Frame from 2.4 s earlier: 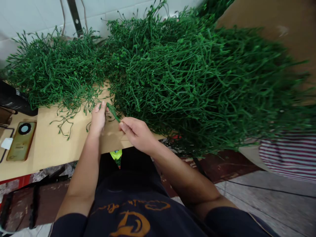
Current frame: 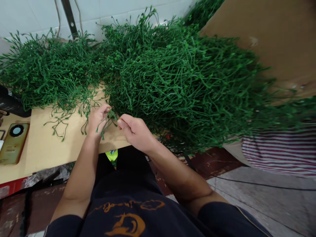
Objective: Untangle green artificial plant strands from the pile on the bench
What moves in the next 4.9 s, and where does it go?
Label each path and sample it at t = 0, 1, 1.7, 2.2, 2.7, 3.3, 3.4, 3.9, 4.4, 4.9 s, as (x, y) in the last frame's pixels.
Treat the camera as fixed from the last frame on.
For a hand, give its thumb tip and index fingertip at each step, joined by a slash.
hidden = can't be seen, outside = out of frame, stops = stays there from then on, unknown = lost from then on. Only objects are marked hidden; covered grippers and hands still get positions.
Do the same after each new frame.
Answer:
tangled bunch of green plant strands: (111, 117) (128, 123) (117, 121) (117, 119) (117, 141) (113, 120) (111, 119) (100, 113) (96, 113) (96, 113)
left hand: (111, 110)/(112, 111) (130, 123)/(119, 134) (113, 123)/(110, 133) (111, 121)/(109, 130) (111, 137)/(110, 146) (108, 118)/(107, 128) (104, 115)/(104, 123) (91, 109)/(92, 114) (91, 109)/(92, 114) (94, 107)/(93, 115)
right hand: (118, 122)/(122, 130) (141, 93)/(149, 106) (132, 91)/(142, 103) (141, 89)/(136, 104) unknown

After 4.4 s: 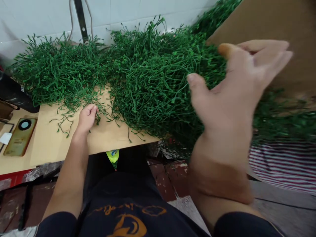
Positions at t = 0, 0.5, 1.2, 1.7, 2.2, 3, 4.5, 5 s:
tangled bunch of green plant strands: (100, 112) (101, 113) (100, 114) (100, 113) (95, 115) (101, 111) (99, 113) (89, 115)
left hand: (96, 108)/(97, 113) (100, 107)/(98, 114) (100, 106)/(98, 113) (96, 104)/(95, 113) (88, 100)/(88, 108) (100, 105)/(100, 108) (98, 103)/(98, 108) (63, 100)/(67, 105)
right hand: (186, 75)/(203, 53) (103, 110)/(108, 115) (100, 113)/(105, 116) (102, 111)/(110, 118) (112, 127)/(119, 136) (99, 109)/(100, 111) (100, 111)/(103, 118) (85, 151)/(88, 155)

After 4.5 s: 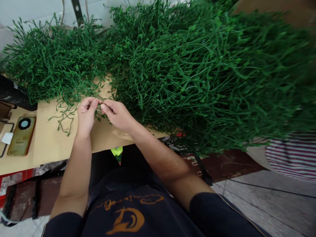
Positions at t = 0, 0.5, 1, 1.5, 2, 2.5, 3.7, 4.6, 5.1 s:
tangled bunch of green plant strands: (99, 109) (89, 111) (89, 111) (89, 111) (93, 110) (98, 109) (88, 119) (94, 112) (92, 115)
single green plant strand: hidden hidden (86, 110) (73, 177) hidden hidden hidden hidden hidden
left hand: (98, 98)/(98, 104) (59, 96)/(64, 102) (76, 94)/(80, 100) (54, 96)/(59, 101) (98, 102)/(94, 106) (57, 174)/(64, 176) (88, 105)/(90, 110) (92, 109)/(92, 105) (91, 105)/(91, 106)
right hand: (100, 106)/(104, 114) (85, 153)/(90, 156) (90, 115)/(93, 115) (86, 164)/(85, 165) (167, 146)/(161, 133) (103, 119)/(102, 111) (97, 127)/(100, 129) (133, 132)/(134, 133) (103, 111)/(106, 112)

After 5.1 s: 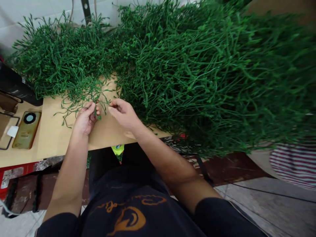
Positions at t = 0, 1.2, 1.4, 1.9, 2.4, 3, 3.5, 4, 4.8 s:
tangled bunch of green plant strands: (97, 111) (95, 112) (92, 110) (99, 108) (98, 106) (95, 108) (97, 109) (94, 107) (104, 101)
left hand: (97, 102)/(96, 102) (98, 104)/(98, 103) (88, 100)/(88, 99) (96, 104)/(101, 96) (101, 104)/(101, 101) (92, 100)/(94, 101) (94, 101)/(96, 103) (95, 101)/(96, 103) (109, 107)/(108, 109)
right hand: (108, 108)/(111, 109) (105, 125)/(112, 130) (106, 161)/(110, 167) (155, 136)/(159, 137) (103, 110)/(106, 115) (107, 124)/(107, 128) (105, 116)/(104, 117) (154, 158)/(155, 158) (108, 103)/(109, 105)

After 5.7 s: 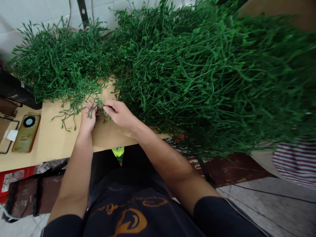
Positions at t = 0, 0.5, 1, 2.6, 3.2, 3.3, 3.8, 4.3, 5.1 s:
tangled bunch of green plant strands: (99, 109) (99, 109) (95, 111) (98, 112) (99, 112) (100, 112) (108, 112) (103, 111) (107, 119)
left hand: (101, 105)/(98, 111) (98, 106)/(97, 109) (97, 106)/(96, 106) (100, 106)/(99, 108) (102, 107)/(98, 113) (102, 109)/(99, 113) (99, 104)/(99, 110) (100, 105)/(100, 110) (89, 99)/(91, 105)
right hand: (104, 108)/(110, 112) (109, 119)/(113, 124) (101, 117)/(100, 119) unknown

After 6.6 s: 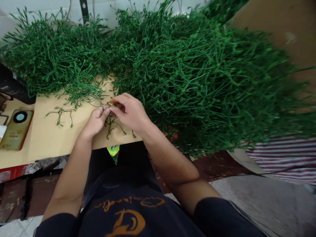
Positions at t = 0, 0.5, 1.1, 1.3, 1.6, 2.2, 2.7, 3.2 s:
tangled bunch of green plant strands: (111, 113) (112, 111) (98, 108) (98, 112) (97, 115) (104, 115) (100, 113) hidden
left hand: (115, 107)/(112, 115) (115, 108)/(108, 119) (105, 120)/(102, 129) (102, 121)/(100, 129) (97, 116)/(99, 118) (110, 113)/(108, 120) (100, 108)/(96, 116) (85, 100)/(87, 112)
right hand: (113, 108)/(111, 106) (111, 91)/(112, 100) (94, 79)/(96, 84) (102, 63)/(103, 70) (104, 88)/(102, 88) (105, 110)/(108, 112) (101, 115)/(106, 119) (116, 128)/(119, 132)

